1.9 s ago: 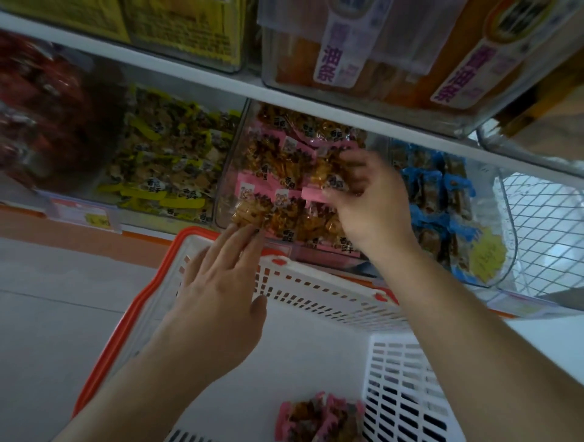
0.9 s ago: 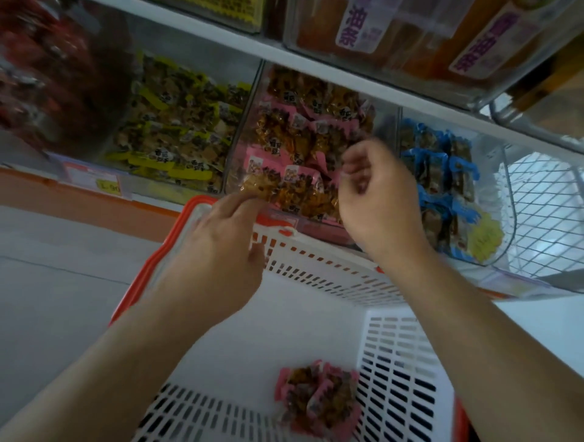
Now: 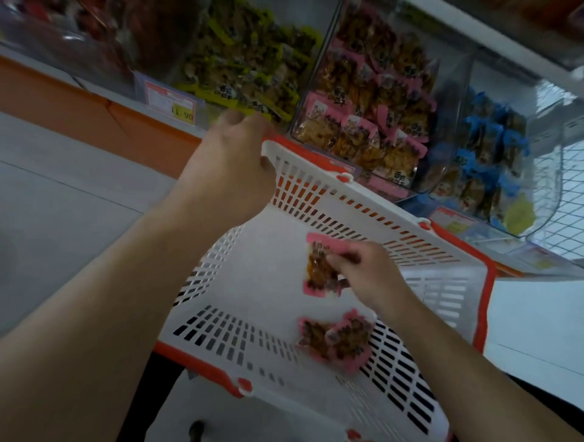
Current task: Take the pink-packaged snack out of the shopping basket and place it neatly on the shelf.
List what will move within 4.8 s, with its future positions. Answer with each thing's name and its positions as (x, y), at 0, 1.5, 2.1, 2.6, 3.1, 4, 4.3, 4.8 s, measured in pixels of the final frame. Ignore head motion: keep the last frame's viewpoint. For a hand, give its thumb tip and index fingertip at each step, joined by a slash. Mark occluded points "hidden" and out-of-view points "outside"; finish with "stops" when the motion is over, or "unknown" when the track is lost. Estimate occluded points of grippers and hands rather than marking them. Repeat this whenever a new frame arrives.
pink-edged snack packet: (322, 265) (387, 155) (415, 112) (433, 113) (427, 110) stops
pink-edged snack packet: hidden hidden hidden hidden (344, 338) (362, 229) (364, 196) (338, 114)
left hand: (262, 153)/(273, 132) (401, 176)/(410, 123) (419, 123)/(431, 88) (414, 130)/(433, 98) (263, 228)/(256, 181) (357, 244)/(366, 222) (361, 211)/(372, 190) (288, 177)/(274, 132)
right hand: (328, 254)/(324, 249) (426, 205)/(448, 170) (408, 223)/(442, 175) (423, 225)/(436, 190) (344, 334)/(337, 316) (381, 203)/(377, 200) (370, 207)/(385, 173) (341, 115)/(358, 85)

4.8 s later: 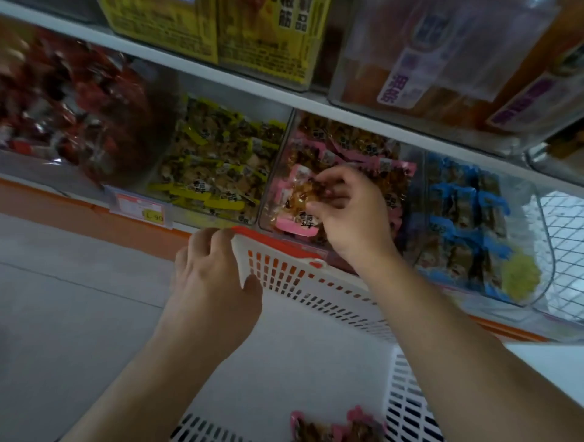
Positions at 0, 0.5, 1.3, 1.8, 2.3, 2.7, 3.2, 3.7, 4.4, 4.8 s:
pink-edged snack packet: (300, 202) (286, 206) (291, 208) stops
pink-edged snack packet: hidden hidden (307, 431) (326, 345) (337, 305) (356, 223) (327, 222) (331, 219) stops
pink-edged snack packet: (309, 430) (309, 430) (309, 430) (309, 430) (309, 430) (309, 430) (309, 430) (309, 430) (307, 400) (330, 323)
left hand: (253, 275)/(237, 229) (252, 277)/(233, 227) (280, 361)/(273, 344) (306, 301)/(297, 318) (333, 281)/(342, 281) (303, 284)/(292, 216) (299, 286)/(290, 218) (277, 274)/(281, 230) (263, 267)/(263, 240) (321, 299)/(337, 323)
right hand: (304, 203)/(314, 176) (288, 213)/(294, 192) outside/(300, 404) (305, 339)/(318, 318) (346, 300)/(352, 274) (361, 218)/(384, 200) (326, 218)/(348, 205) (382, 326)/(363, 320) (304, 411)/(312, 396) (331, 323)/(336, 309)

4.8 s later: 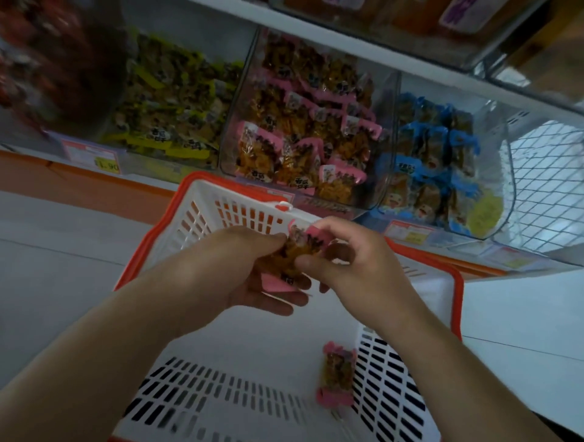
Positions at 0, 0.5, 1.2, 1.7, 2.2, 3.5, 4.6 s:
pink-edged snack packet: (292, 258) (319, 223) (328, 212) (322, 233) (350, 173) (343, 179) (343, 179)
pink-edged snack packet: (337, 374) (337, 374) (337, 374) (337, 374) (337, 374) (327, 378) (321, 240)
left hand: (284, 237)/(301, 260) (298, 234)/(324, 232) (300, 241)/(299, 207) (298, 241)/(313, 198) (340, 170)/(353, 136) (148, 282)/(164, 228) (295, 259)/(304, 228)
right hand: (293, 257)/(297, 243) (320, 217)/(323, 198) (336, 203)/(336, 191) (323, 216)/(331, 210) (398, 202)/(402, 196) (330, 385)/(330, 367) (345, 216)/(327, 211)

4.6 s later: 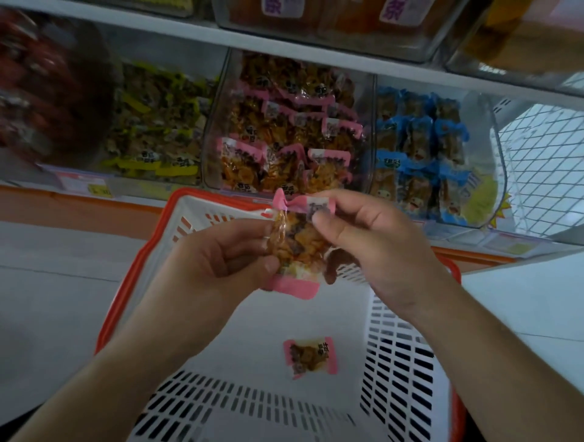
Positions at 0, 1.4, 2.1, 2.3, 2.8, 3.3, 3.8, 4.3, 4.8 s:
pink-edged snack packet: (298, 244) (284, 226) (342, 134) (343, 134) (338, 129) stops
pink-edged snack packet: (309, 356) (309, 356) (309, 356) (309, 356) (309, 356) (294, 372) (279, 279) (279, 233) (284, 159)
left hand: (273, 265)/(279, 234) (278, 235)/(284, 193) (341, 135)/(337, 111) (343, 137)/(341, 114) (159, 279)/(159, 225) (175, 275)/(152, 231) (257, 255)/(246, 243) (268, 254)/(260, 214) (207, 211)/(201, 162)
right hand: (319, 218)/(300, 216) (314, 217)/(313, 213) (360, 223)/(368, 205) (365, 224)/(369, 207) (326, 283)/(314, 280) (316, 367)/(310, 359) (298, 281)/(301, 278) (293, 245)/(299, 217) (286, 175)/(299, 130)

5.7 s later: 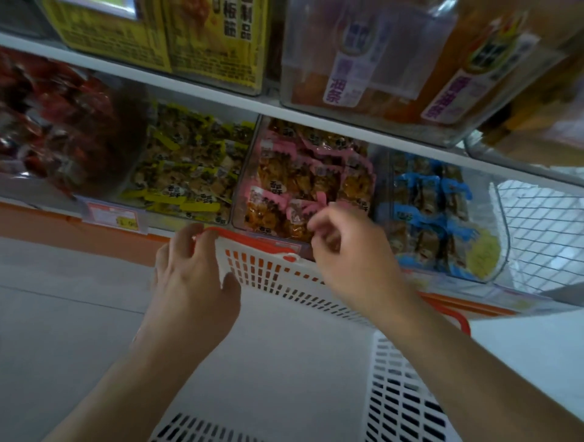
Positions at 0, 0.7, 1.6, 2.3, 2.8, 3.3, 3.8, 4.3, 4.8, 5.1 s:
left hand: (231, 276)/(215, 228) (320, 256)/(322, 210) (309, 206)/(308, 172) (312, 159)/(307, 136) (308, 152)/(308, 120) (318, 243)/(322, 215) (310, 211)/(318, 173) (316, 206)/(315, 166) (319, 243)/(339, 209) (438, 272)/(443, 237)
right hand: (315, 237)/(308, 228) (319, 256)/(335, 210) (320, 202)/(341, 174) (328, 177)/(341, 133) (320, 163)/(339, 122) (324, 250)/(334, 213) (330, 223)/(337, 175) (324, 217)/(338, 168) (364, 262)/(360, 227) (447, 282)/(445, 241)

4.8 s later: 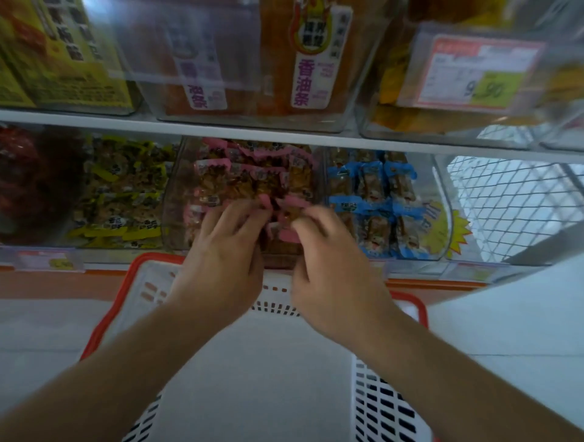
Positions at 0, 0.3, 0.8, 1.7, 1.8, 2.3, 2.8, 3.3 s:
left hand: (251, 249)/(268, 212) (378, 257)/(380, 221) (390, 261)/(381, 221) (369, 183)/(374, 161) (366, 184)/(372, 161) (385, 244)/(382, 227) (380, 228)/(369, 185) (392, 214)/(381, 185)
right hand: (294, 261)/(289, 226) (393, 265)/(387, 225) (391, 255)/(389, 219) (382, 190)/(382, 152) (381, 189)/(382, 152) (395, 257)/(388, 234) (380, 219)/(380, 184) (392, 224)/(393, 180)

